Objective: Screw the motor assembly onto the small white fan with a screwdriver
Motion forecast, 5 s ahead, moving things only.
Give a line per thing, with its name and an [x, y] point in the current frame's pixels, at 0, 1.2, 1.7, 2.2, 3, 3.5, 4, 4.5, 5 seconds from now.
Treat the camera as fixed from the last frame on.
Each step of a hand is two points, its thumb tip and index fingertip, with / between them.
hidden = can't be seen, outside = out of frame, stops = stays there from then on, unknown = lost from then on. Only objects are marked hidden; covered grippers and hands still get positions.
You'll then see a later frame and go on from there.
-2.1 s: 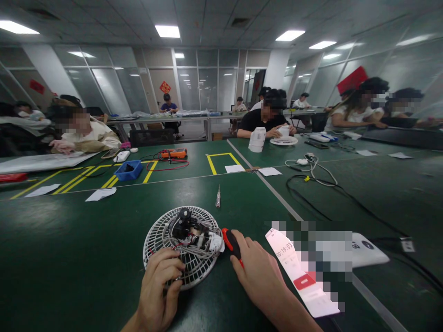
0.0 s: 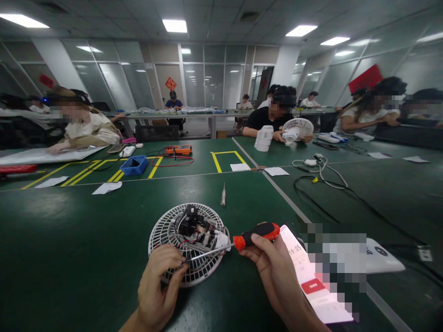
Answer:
red and black screwdriver: [239, 243] [240, 241] [238, 244] [239, 244] [255, 235] [249, 238] [247, 239] [248, 239] [244, 238]
small white fan with motor assembly: [188, 243] [188, 243] [188, 243] [188, 243] [188, 243] [178, 252] stops
small metal screw: [184, 263] [185, 250] [180, 246] [183, 247] hidden hidden hidden hidden hidden
left hand: [180, 262]/[181, 265] [181, 251]/[181, 257] [175, 248]/[178, 245] [179, 247]/[180, 242] [189, 231]/[179, 212] [177, 240]/[164, 222] [181, 240]/[163, 224] [184, 241]/[163, 224] [186, 240]/[165, 221]
right hand: [250, 231]/[258, 230] [257, 244]/[260, 226] [255, 251]/[260, 232] [251, 234]/[258, 228] [269, 223]/[271, 231] [261, 226]/[267, 233] [259, 227]/[265, 232] [257, 226]/[266, 231] [259, 224]/[260, 228]

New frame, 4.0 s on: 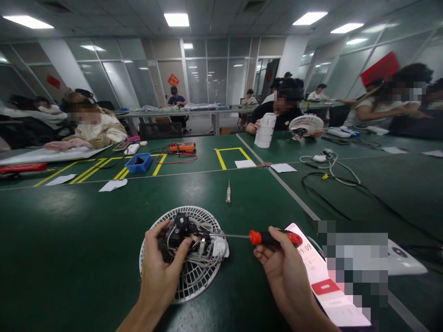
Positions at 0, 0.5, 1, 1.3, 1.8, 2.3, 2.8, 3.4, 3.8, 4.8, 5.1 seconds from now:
right hand: [267, 226]/[274, 231] [266, 225]/[274, 230] [267, 223]/[268, 227] [269, 228]/[269, 227] [264, 228]/[269, 228] [265, 226]/[269, 225] [264, 225]/[268, 223] [262, 226]/[264, 226] [261, 224]/[263, 224] [261, 225]/[268, 240] [261, 223]/[265, 243]

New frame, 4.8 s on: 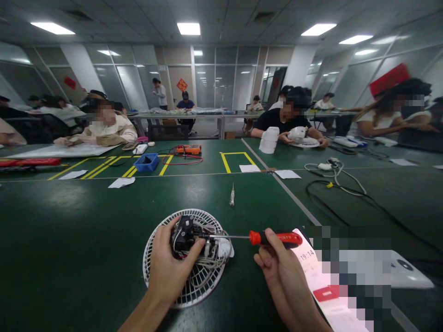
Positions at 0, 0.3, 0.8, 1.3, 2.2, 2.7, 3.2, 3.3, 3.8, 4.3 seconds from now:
left hand: [200, 237]/[181, 216] [193, 234]/[181, 217] [194, 234]/[179, 219] [194, 233]/[178, 221] [193, 234]/[178, 220] [191, 239]/[180, 220] [198, 240]/[177, 213] [199, 242]/[184, 215] [197, 247]/[210, 233] [192, 243]/[202, 232]
right hand: [265, 228]/[271, 243] [265, 226]/[268, 246] [264, 228]/[266, 237] [266, 232]/[267, 231] [267, 228]/[265, 232] [268, 228]/[270, 230] [270, 227]/[266, 225] [267, 226]/[264, 225] [269, 226]/[270, 221] [261, 234]/[267, 224]

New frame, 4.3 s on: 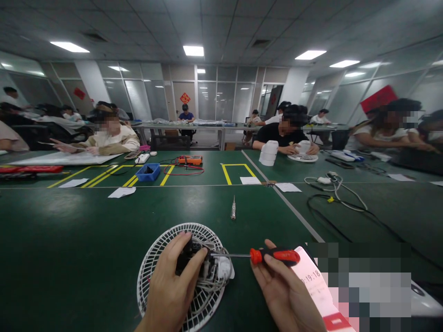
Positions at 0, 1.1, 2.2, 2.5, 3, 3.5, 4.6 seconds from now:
left hand: [192, 259]/[202, 248] [195, 255]/[184, 229] stops

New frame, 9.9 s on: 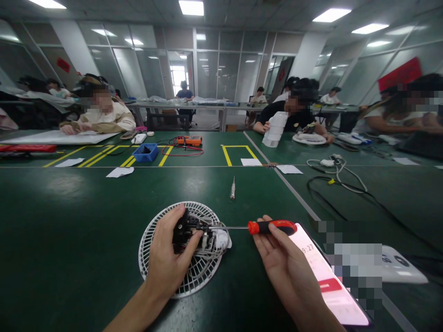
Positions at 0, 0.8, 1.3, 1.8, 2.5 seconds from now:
red and black screwdriver: [253, 228] [252, 231] [252, 229] [254, 235] [239, 250]
left hand: [196, 231]/[183, 206] [196, 231]/[183, 206] [196, 231]/[183, 206] [196, 230]/[183, 206] [250, 306]/[259, 298]
right hand: [266, 223]/[272, 218] [260, 229]/[270, 220] [263, 228]/[271, 220] [267, 222]/[268, 228] [237, 257]/[231, 237]

